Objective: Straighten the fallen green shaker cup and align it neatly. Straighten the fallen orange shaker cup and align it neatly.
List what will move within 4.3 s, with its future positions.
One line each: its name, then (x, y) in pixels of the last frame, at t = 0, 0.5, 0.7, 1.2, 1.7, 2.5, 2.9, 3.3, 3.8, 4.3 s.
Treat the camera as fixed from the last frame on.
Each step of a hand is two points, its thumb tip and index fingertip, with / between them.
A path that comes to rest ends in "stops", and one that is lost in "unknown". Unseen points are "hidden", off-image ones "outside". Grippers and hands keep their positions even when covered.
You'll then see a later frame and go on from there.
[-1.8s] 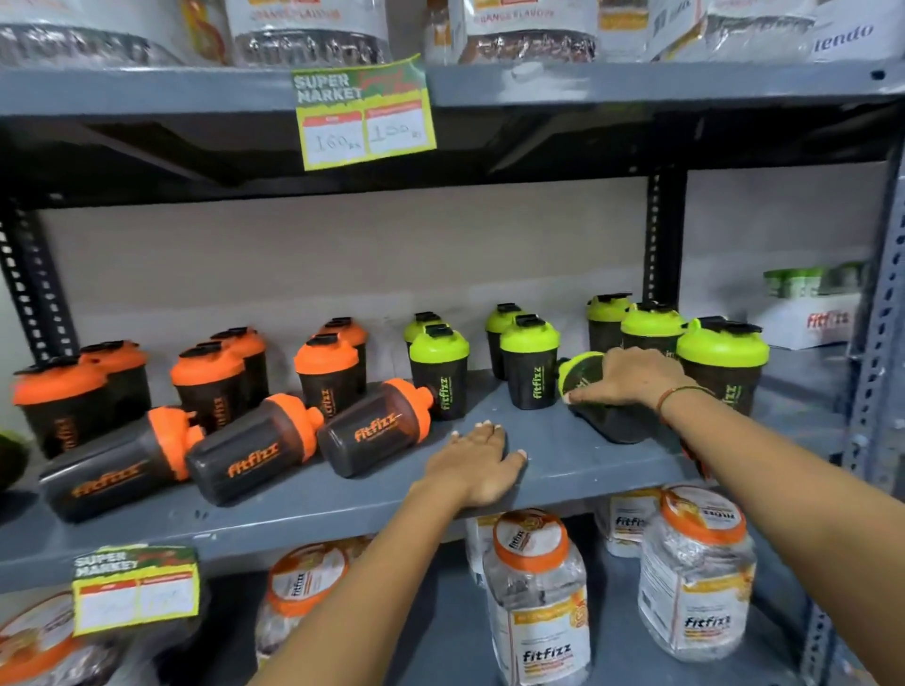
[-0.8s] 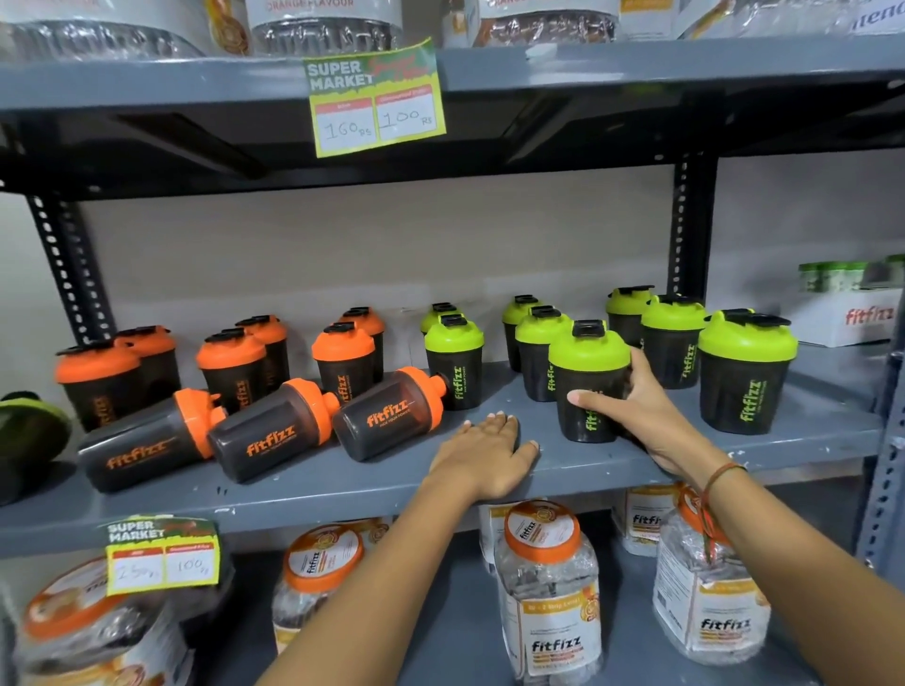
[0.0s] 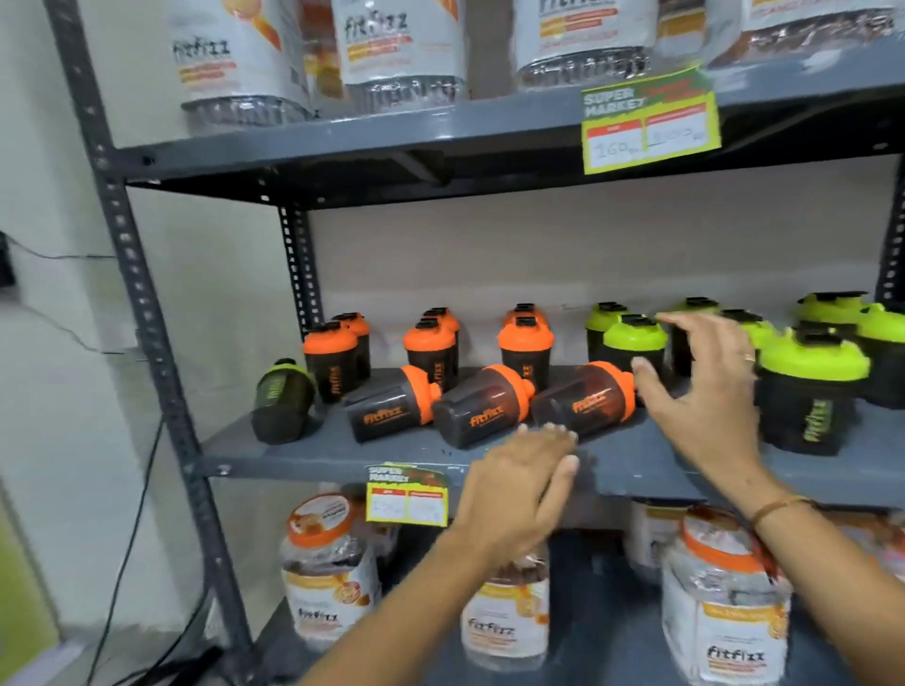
orange-lidded black shaker cup: (585, 402) (581, 401) (582, 401) (586, 384) (560, 396) (546, 395) stops
orange-lidded black shaker cup: (484, 406) (484, 406) (484, 406) (484, 406) (484, 406) (464, 413) (464, 409) (460, 393) (451, 398) (451, 398)
left hand: (569, 459)/(576, 440) (334, 459)/(326, 438) (335, 448)/(331, 440) (340, 446)/(335, 427) (342, 447)/(336, 427) (341, 445)/(338, 428) (340, 446)/(338, 426) (341, 447)/(338, 428) (338, 445)/(334, 428) (264, 475)/(277, 462)
right hand: (643, 359)/(665, 321) (568, 364)/(639, 372) (561, 365)/(634, 375) (556, 369)/(606, 380) (521, 409)/(597, 397) (482, 424)/(456, 365) (483, 426)/(454, 384) (456, 405)/(439, 401) (408, 400)/(364, 364) (302, 373)/(330, 351)

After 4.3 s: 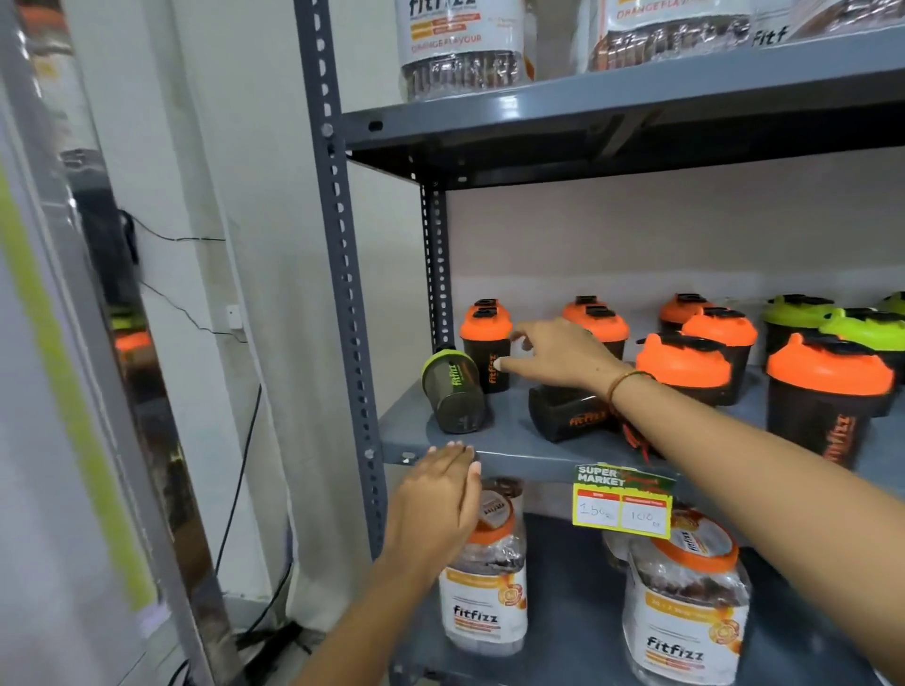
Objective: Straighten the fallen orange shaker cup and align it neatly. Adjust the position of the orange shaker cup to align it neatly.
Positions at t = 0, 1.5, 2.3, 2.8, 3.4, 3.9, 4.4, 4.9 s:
green-lidded shaker cup with loop: (454, 390) (707, 230) outside stops
orange-lidded black shaker cup: (577, 409) (577, 409) (577, 409) (577, 409) (575, 404) (565, 404) (500, 380) (494, 389)
left hand: (475, 468)/(470, 453) (520, 431)/(507, 433) (518, 430)/(511, 429) (517, 424)/(512, 431) (487, 427)/(473, 429) (460, 428)/(444, 414) stops
right hand: (496, 360)/(512, 337) (683, 237)/(715, 237) outside outside (593, 400)/(563, 348) (580, 411)/(537, 370) (491, 392)/(463, 379) (522, 386)/(469, 349)

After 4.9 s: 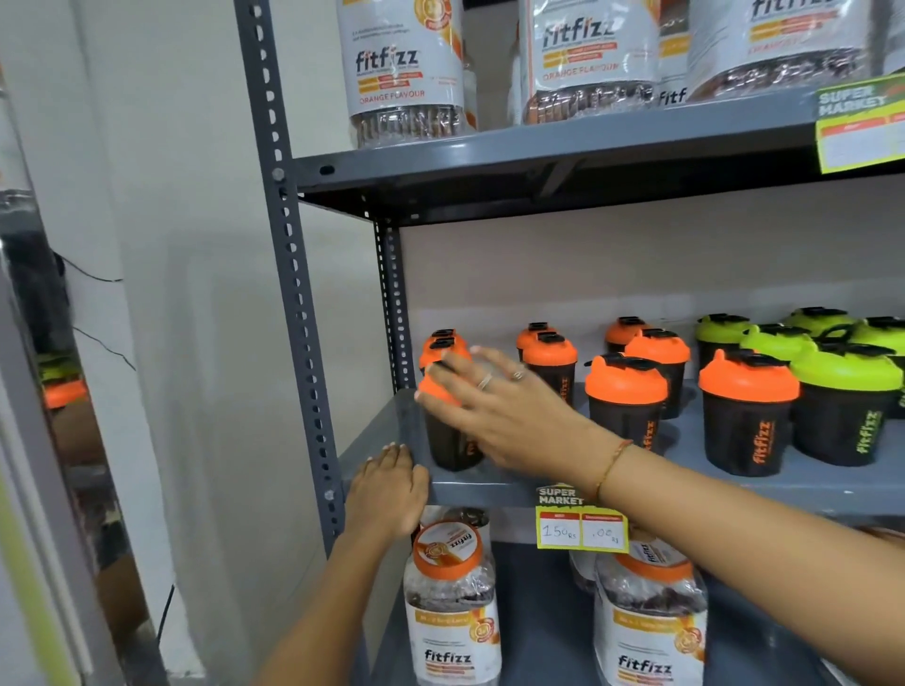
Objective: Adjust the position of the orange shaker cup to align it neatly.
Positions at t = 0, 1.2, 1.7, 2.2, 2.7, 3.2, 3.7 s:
orange-lidded black shaker cup: (748, 412) (748, 412) (748, 412) (748, 412) (748, 412) (740, 409) (694, 409)
orange-lidded black shaker cup: (626, 405) (581, 405) (570, 408) (565, 408) (576, 411) (560, 409) (566, 406)
left hand: (417, 461)/(404, 442) (469, 438)/(430, 405) (472, 437)/(417, 403) (469, 438)/(417, 405) (588, 477)/(533, 403) (589, 450)/(531, 415) (600, 446)/(550, 423)
right hand: (478, 414)/(425, 381) (552, 439)/(597, 402) (539, 445)/(585, 408) (541, 447)/(575, 407) (671, 426)/(714, 396) (705, 447)/(771, 396) (663, 445)/(720, 416)

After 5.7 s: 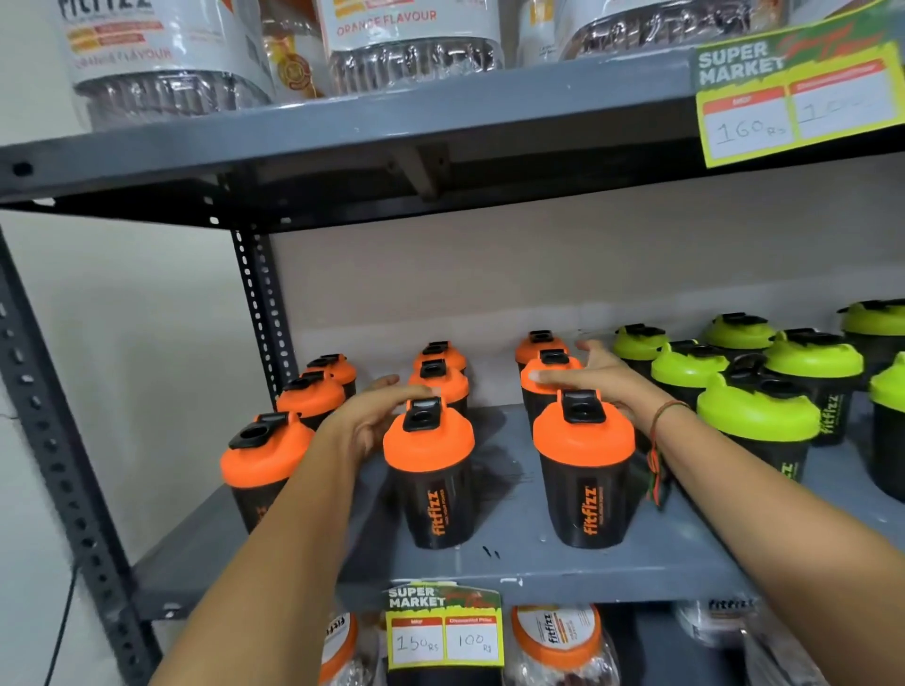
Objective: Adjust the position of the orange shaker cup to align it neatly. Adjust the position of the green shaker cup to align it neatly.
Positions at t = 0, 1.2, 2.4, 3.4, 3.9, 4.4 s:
green-lidded black shaker cup: (889, 427) outside outside (888, 427) (888, 429) outside
green-lidded shaker cup with loop: (758, 429) (737, 442) (761, 448) (772, 451) stops
left hand: (437, 389)/(412, 382) (849, 494)/(688, 440) (843, 500)/(743, 455) outside/(864, 436) outside/(883, 450) outside/(883, 442)
right hand: (532, 375)/(568, 346) outside outside outside outside outside

